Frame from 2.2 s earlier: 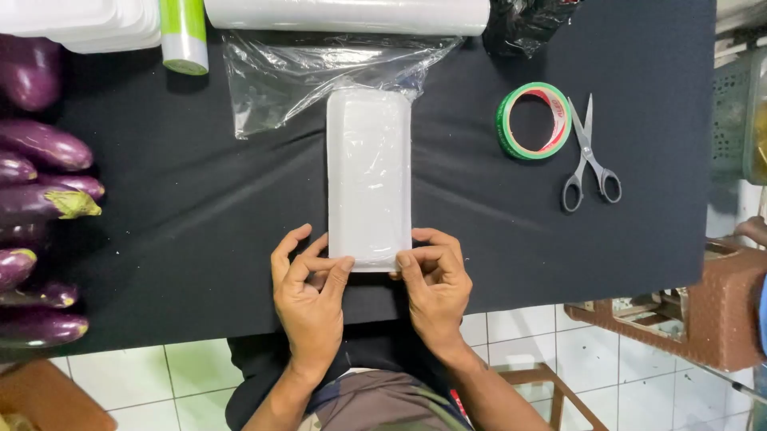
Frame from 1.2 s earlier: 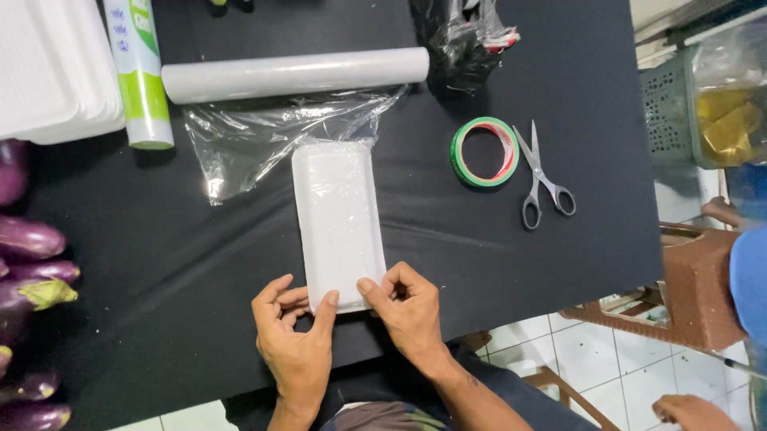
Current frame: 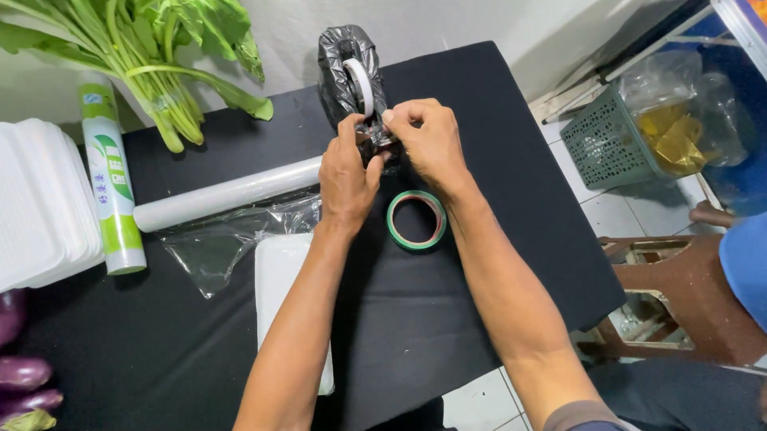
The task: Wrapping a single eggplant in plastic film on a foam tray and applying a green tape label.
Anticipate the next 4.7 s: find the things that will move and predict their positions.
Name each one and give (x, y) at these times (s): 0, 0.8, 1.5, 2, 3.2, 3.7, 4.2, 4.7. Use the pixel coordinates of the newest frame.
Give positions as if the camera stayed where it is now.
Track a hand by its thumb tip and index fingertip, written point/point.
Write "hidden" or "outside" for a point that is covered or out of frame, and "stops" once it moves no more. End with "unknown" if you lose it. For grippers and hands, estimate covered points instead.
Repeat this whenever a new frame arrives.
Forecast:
small piece of clear tape: hidden (401, 151) (293, 325) (259, 377) (269, 396) (259, 401) (239, 397) (231, 418)
left hand: (385, 157)/(360, 118) (385, 150)/(401, 132) (272, 326)/(281, 286) (261, 376)/(256, 321) (277, 396)/(285, 386) (244, 410)/(248, 421) (223, 420)/(234, 419) outside
right hand: (382, 115)/(384, 124) (400, 159)/(397, 168) (309, 318)/(305, 340) (250, 389)/(264, 399) (267, 416)/(281, 423) (270, 397)/(277, 397) (242, 396)/(252, 392) (253, 393)/(239, 387)

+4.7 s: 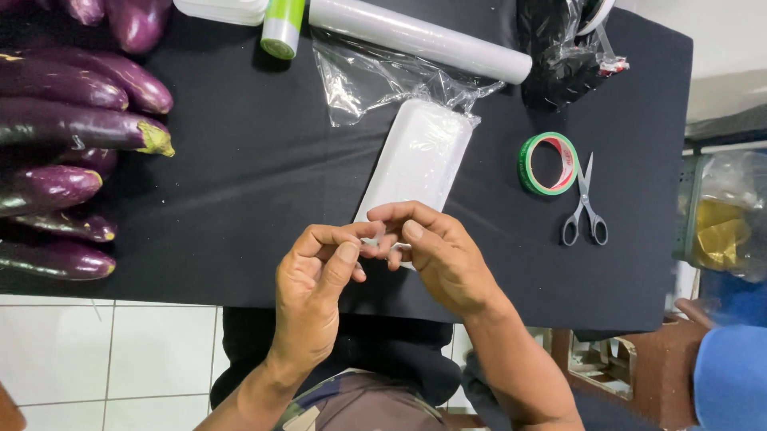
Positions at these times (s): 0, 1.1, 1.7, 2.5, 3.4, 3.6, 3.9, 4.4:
small piece of clear tape: (373, 238) (393, 235) (379, 252) (378, 237) hidden hidden hidden hidden
left hand: (354, 244)/(361, 249) (347, 261)/(346, 233) (365, 240)/(359, 239) (380, 239)/(374, 229) (367, 235)/(379, 214) (409, 227)/(403, 191) (524, 137)/(536, 98) (576, 82)/(625, 34)
right hand: (406, 226)/(371, 218) (396, 238)/(403, 229) (385, 254)/(388, 247) (381, 231)/(395, 229) (498, 176)/(504, 175) (554, 153)/(553, 149) (652, 64)/(632, 50) (620, 91)/(602, 100)

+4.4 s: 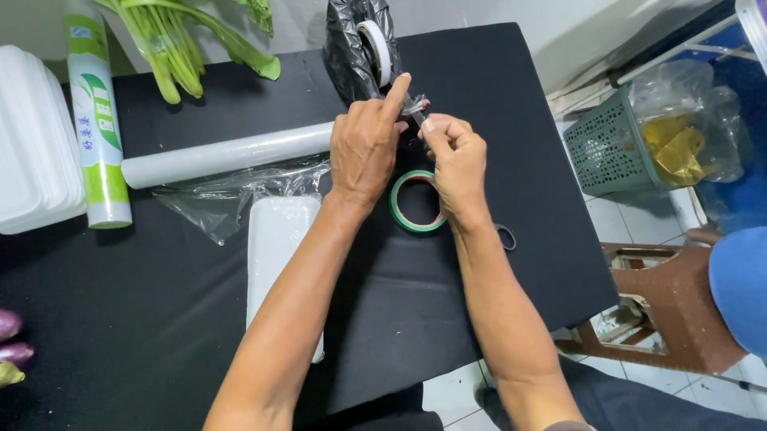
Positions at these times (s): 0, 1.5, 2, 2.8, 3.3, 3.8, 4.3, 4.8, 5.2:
film-wrapped white foam tray with eggplant: (278, 269) (278, 269) (278, 269) (278, 269) (273, 282) (294, 269) (290, 269) (278, 269) (270, 274)
small piece of clear tape: hidden (417, 136) (373, 201) (294, 340) (311, 326) (304, 356) (314, 325) hidden hidden
left hand: (401, 124)/(405, 78) (399, 127)/(420, 102) (358, 198)/(359, 162) (280, 343)/(269, 341) (266, 361)/(264, 335) (319, 338)/(310, 339) (314, 327)/(304, 330) (310, 349)/(301, 317) (277, 326)/(270, 305)
right hand: (428, 125)/(419, 138) (416, 139)/(413, 149) (403, 192)/(382, 212) (308, 339)/(294, 288) (325, 335)/(326, 337) (329, 378)/(328, 379) (322, 340)/(325, 340) (317, 335)/(306, 303) (325, 199)/(328, 187)

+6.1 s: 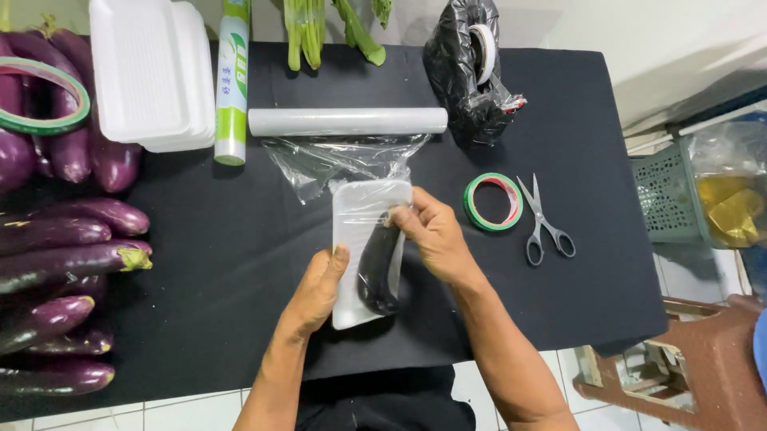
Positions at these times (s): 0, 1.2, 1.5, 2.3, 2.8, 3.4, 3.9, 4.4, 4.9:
film-wrapped white foam tray with eggplant: (369, 253) (360, 260) (361, 256) (372, 262) (379, 274) (363, 228) (360, 231) (361, 236) (361, 239)
left hand: (346, 234)/(385, 250) (333, 182)/(354, 179) (334, 181)/(356, 178) (371, 216)/(379, 216) (381, 212)/(419, 239) (331, 170)/(394, 185) (335, 174)/(394, 188) (347, 189)/(399, 209) (355, 199)/(400, 210)
right hand: (395, 209)/(386, 195) (378, 192)/(374, 186) (384, 183)/(382, 188) (385, 185)/(382, 187) (385, 185)/(383, 189) (372, 163)/(369, 153) (358, 160)/(357, 159) (350, 166)/(349, 166) (355, 165)/(359, 167)

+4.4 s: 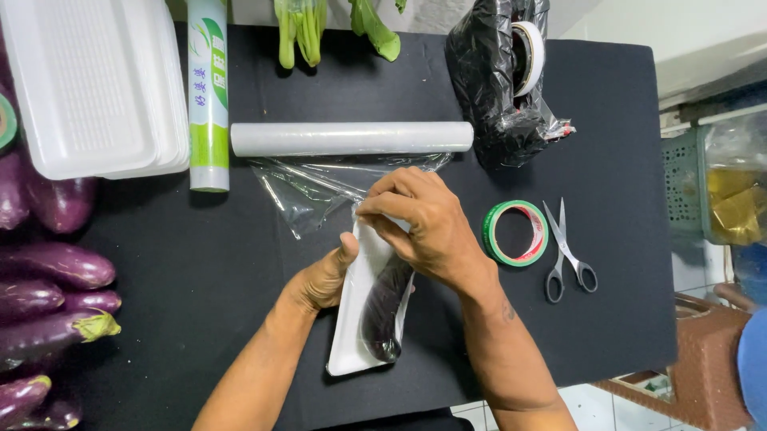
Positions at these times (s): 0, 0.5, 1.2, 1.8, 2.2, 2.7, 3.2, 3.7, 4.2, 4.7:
left hand: (356, 233)/(414, 245) (366, 248)/(414, 243) (368, 261)/(424, 242) (379, 261)/(412, 239) (361, 262)/(425, 249) (350, 252)/(426, 249) (342, 242)/(421, 250) (343, 239)/(418, 245) (344, 233)/(420, 250) (335, 223)/(418, 238)
right hand: (363, 213)/(361, 215) (368, 215)/(373, 213) (381, 198)/(380, 214) (366, 217)/(371, 225) (382, 185)/(378, 200) (375, 195)/(382, 205) (383, 208)/(384, 191) (364, 223)/(371, 221) (386, 184)/(384, 176) (371, 202)/(378, 200)

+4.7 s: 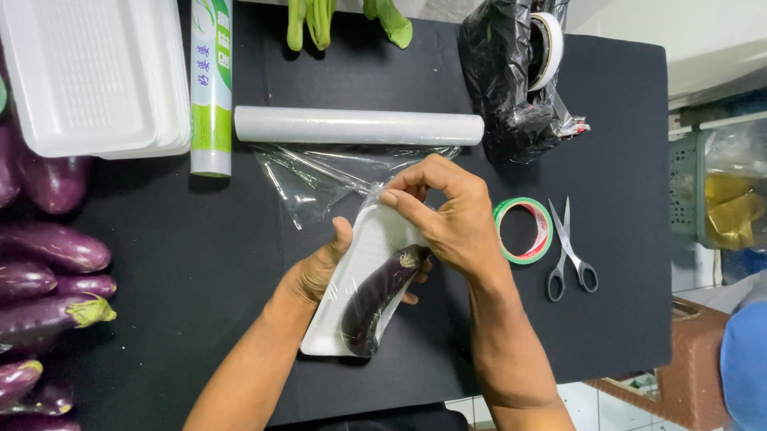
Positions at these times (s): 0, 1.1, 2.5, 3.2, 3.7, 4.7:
left hand: (342, 214)/(425, 232) (352, 210)/(423, 229) (353, 217)/(410, 198) (314, 201)/(411, 224) (316, 208)/(406, 215) (327, 215)/(412, 230)
right hand: (382, 194)/(388, 192) (388, 225)/(389, 189) (405, 173)/(380, 160) (413, 211)/(410, 207) (431, 170)/(418, 168) (407, 204)/(411, 207)

